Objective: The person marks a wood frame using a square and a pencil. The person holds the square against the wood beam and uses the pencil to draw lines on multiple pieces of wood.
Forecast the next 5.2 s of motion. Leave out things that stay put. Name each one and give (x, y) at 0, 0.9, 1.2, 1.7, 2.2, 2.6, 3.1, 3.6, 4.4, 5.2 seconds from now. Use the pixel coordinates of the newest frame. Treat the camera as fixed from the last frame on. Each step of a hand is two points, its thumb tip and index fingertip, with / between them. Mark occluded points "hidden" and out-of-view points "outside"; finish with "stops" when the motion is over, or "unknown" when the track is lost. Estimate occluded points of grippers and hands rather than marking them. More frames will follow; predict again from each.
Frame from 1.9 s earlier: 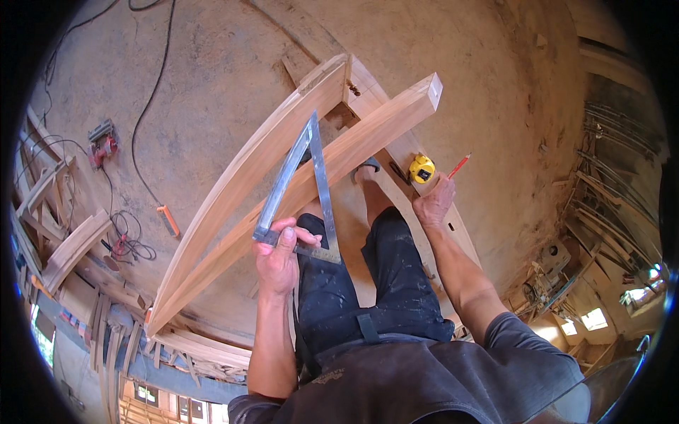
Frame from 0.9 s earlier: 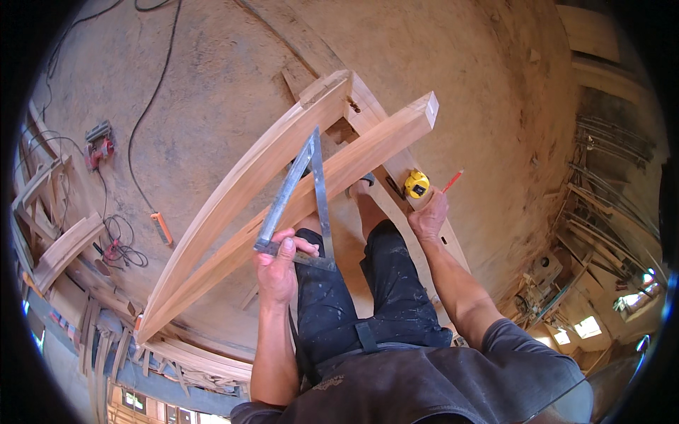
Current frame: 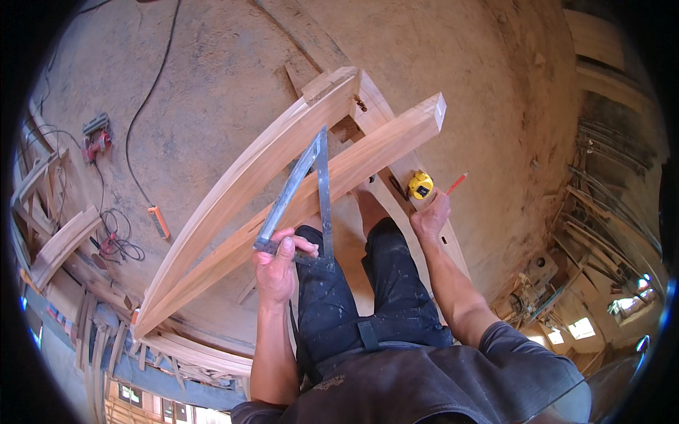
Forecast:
metal triangle square: (302, 207) (378, 266) (363, 298) (383, 293) (408, 342) (405, 344) (433, 345) (443, 332) (442, 325) (443, 324)
red pencil: (455, 185) (458, 222) (397, 261) (419, 297) (396, 359) (387, 360) (418, 358) (434, 343) (442, 333) (442, 333)
left hand: (288, 240)/(293, 228) (338, 286)/(351, 283) (326, 300)/(345, 296) (336, 299)/(347, 274) (406, 320)/(412, 300) (412, 280)/(412, 257) (471, 301)/(473, 287) (469, 310)/(476, 298) (470, 302)/(483, 296) (471, 300)/(482, 296)
right hand: (419, 205)/(433, 189) (433, 249)/(445, 220) (390, 299)/(388, 290) (398, 314)/(400, 312) (393, 358)/(389, 360) (389, 359)/(385, 360) (423, 354)/(420, 357) (433, 341)/(435, 341) (438, 332)/(442, 331) (438, 332)/(442, 332)

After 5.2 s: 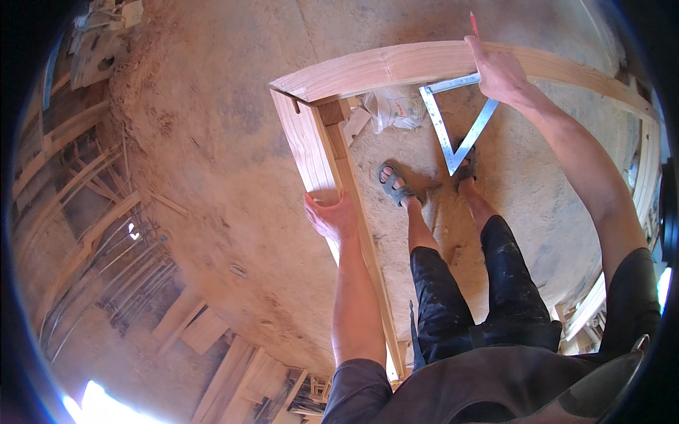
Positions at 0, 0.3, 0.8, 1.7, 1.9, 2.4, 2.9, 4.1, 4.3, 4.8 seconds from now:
metal triangle square: (459, 114) (458, 115) (458, 117) (486, 286) (486, 305) (456, 367) (440, 400) (418, 390) stops
red pencil: (474, 26) (473, 25) (475, 30) (498, 225) (488, 280) (450, 370) (424, 402) (391, 373) (382, 377) hidden
left hand: (343, 191)/(304, 193) (342, 191)/(309, 195) (344, 192)/(310, 195) (466, 290)/(452, 275) (463, 315)/(453, 304) (451, 368)/(443, 368) (442, 400)/(440, 397) (424, 393)/(423, 390) stops
right hand: (489, 70)/(473, 37) (487, 69)/(472, 39) (486, 73)/(471, 43) (507, 259)/(507, 249) (508, 302)/(507, 290) (464, 369)/(460, 370) (437, 400)/(435, 404) (400, 374)/(396, 374) (393, 377)/(385, 372) (392, 379)/(387, 376)

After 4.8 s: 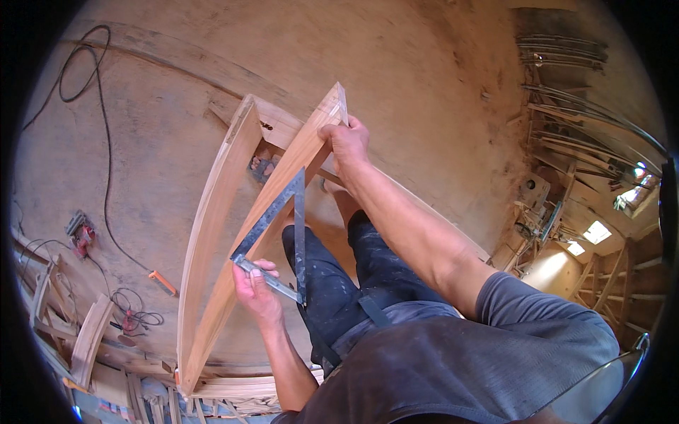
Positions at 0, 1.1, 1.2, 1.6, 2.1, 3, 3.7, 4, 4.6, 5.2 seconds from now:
metal triangle square: (279, 242) (344, 211) (346, 200) (317, 157) (322, 150) stops
red pencil: hidden (366, 159) (370, 153) (360, 130) (388, 118) (368, 130) (366, 135) (366, 135) (367, 133) (359, 131)
long wooden beam with mitered end: (260, 220) (257, 213) (257, 213) (254, 210) (255, 196) (258, 195) (257, 196) (257, 195) (257, 196) (258, 202)
left hand: (254, 265)/(250, 253) (306, 222)/(312, 195) (304, 205)/(308, 177) (293, 163)/(283, 147) (304, 160)/(293, 144) (300, 164)/(291, 145) (298, 164)/(291, 145) stops
right hand: (320, 130)/(329, 117) (351, 169)/(354, 175) (360, 168)/(361, 173) (350, 152)/(351, 150) (379, 131)/(377, 121) (375, 139)/(368, 126) (372, 148)/(366, 134) (372, 146)/(367, 133) (373, 142)/(367, 130) (367, 140)/(361, 130)

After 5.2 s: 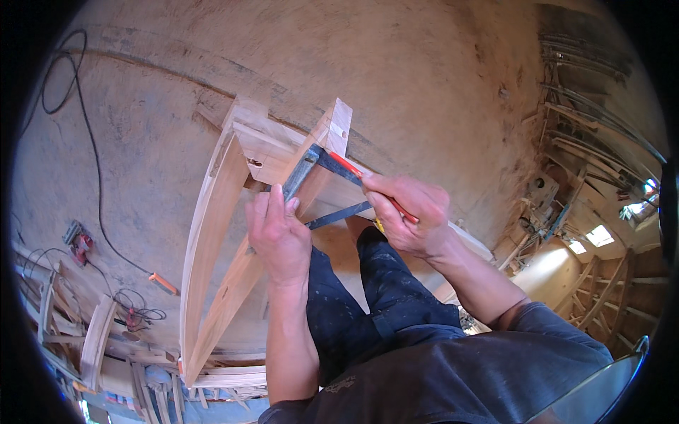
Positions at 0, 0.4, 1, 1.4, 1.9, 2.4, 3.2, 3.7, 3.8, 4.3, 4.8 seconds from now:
metal triangle square: (321, 190) (324, 191) (310, 207) (288, 200) (223, 241) (289, 192) (292, 180) (291, 175) stops
red pencil: (369, 184) (403, 127) (367, 103) (366, 107) (353, 109) (352, 111) (363, 114) (374, 112) stops
long wooden beam with mitered end: (249, 254) (250, 266) (243, 272) (239, 275) (246, 252) (251, 250) (258, 248) (254, 257) (253, 259) (252, 256) (254, 252)
left hand: (288, 205)/(281, 185) (292, 209)/(278, 191) (272, 216)/(258, 195) (255, 223)/(250, 210) (246, 263)/(250, 254) (330, 189)/(334, 181) (326, 200)/(318, 190) (325, 195)/(321, 181) stops
right hand: (378, 196)/(372, 185) (396, 140)/(387, 129) (343, 104)/(343, 108) (347, 108)/(343, 117) (340, 106)/(338, 111) (342, 110)/(340, 113) (346, 152)/(351, 120) (351, 145)/(363, 117) (352, 144)/(365, 117) (357, 142)/(365, 119) (361, 143)/(364, 122)

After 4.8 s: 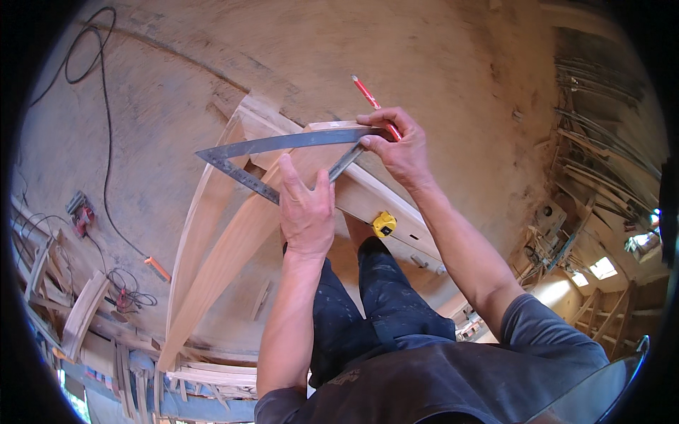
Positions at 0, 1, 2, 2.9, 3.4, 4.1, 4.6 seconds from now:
metal triangle square: (292, 160) (292, 160) (290, 159) (287, 159) (288, 163) (293, 159) (276, 162)
red pencil: (377, 107) (384, 133) (340, 136) (330, 135) (353, 133) (415, 130) (348, 130)
long wooden beam with mitered end: (242, 235) (241, 238) (240, 241) (241, 239) (235, 242) (254, 225) (250, 235)
right hand: (363, 140)/(368, 118) (387, 153)/(380, 130) (368, 155)/(350, 136) (364, 154)/(344, 139) (381, 152)/(366, 140) (425, 146)/(414, 140) (370, 144)/(352, 133)

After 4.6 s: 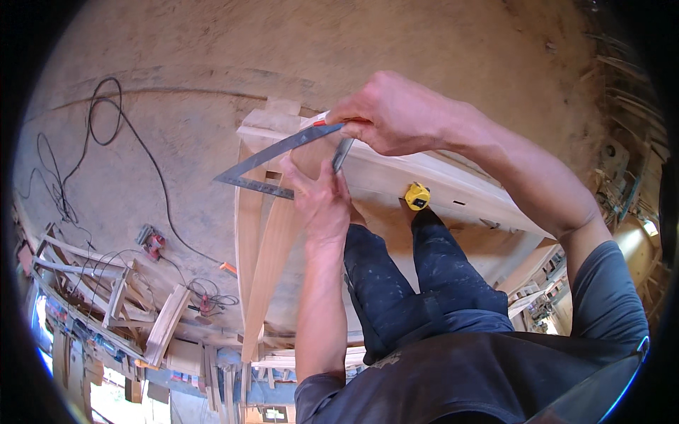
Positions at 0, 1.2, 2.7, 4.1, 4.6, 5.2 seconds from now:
metal triangle square: (286, 164) (278, 197) (223, 164) (217, 195) (233, 215) (229, 226)
red pencil: (324, 123) (340, 117) (290, 112) (264, 141) (293, 173) (285, 178)
long wooden beam with mitered end: (278, 233) (288, 218) (237, 196) (238, 231) (257, 249) (251, 265)
left hand: (338, 174)/(332, 158) (300, 213)/(279, 201) (239, 192)/(234, 171) (230, 234)/(224, 210) (257, 242)/(244, 220) (256, 248)/(237, 243)
right hand: (349, 129)/(331, 124) (324, 137)/(317, 116) (253, 135)/(274, 116) (238, 195)/(264, 160) (277, 213)/(286, 189) (262, 226)/(270, 194)

